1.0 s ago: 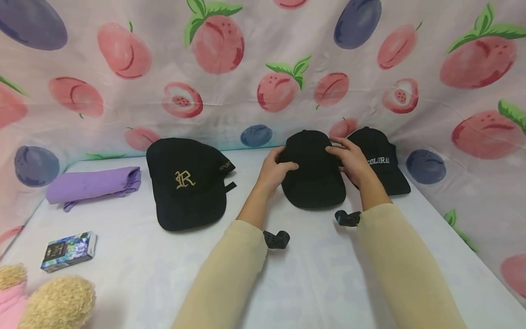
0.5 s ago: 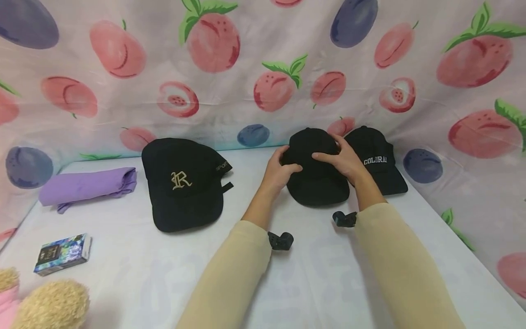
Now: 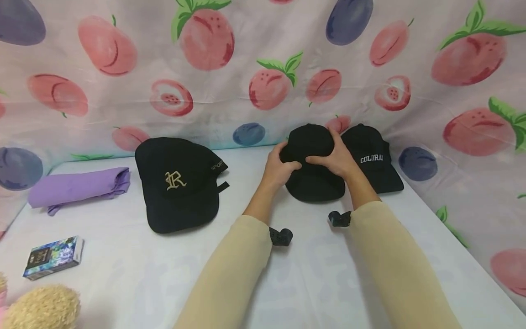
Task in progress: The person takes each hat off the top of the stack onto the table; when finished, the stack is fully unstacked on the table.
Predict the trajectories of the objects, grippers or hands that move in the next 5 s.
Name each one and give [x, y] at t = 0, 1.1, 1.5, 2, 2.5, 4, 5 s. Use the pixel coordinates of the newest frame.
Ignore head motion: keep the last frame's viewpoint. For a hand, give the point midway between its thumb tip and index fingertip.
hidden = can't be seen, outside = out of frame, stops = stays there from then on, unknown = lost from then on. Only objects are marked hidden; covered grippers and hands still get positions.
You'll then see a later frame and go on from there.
left hand: [294, 152] [303, 163] [301, 165] [288, 164] [268, 161] [237, 160] [207, 151]
right hand: [319, 142] [322, 133] [323, 133] [328, 130] [322, 123] [263, 128] [231, 134]

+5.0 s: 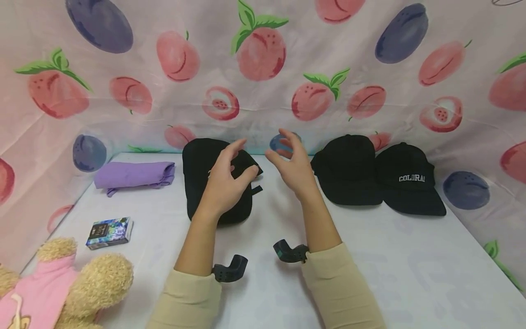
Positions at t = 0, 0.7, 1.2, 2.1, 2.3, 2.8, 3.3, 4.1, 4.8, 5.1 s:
black baseball cap with gold R: [220, 181] [220, 181] [220, 181] [219, 182] [219, 183] [218, 183] [219, 181] [226, 171] [240, 167] [246, 166]
left hand: [252, 153] [208, 145] [183, 161] [193, 174] [193, 173] [197, 168] [198, 164] [205, 153] [219, 151] [226, 150]
right hand: [274, 140] [261, 149] [255, 159] [243, 169] [242, 170] [242, 170] [243, 166] [253, 155] [265, 149] [271, 148]

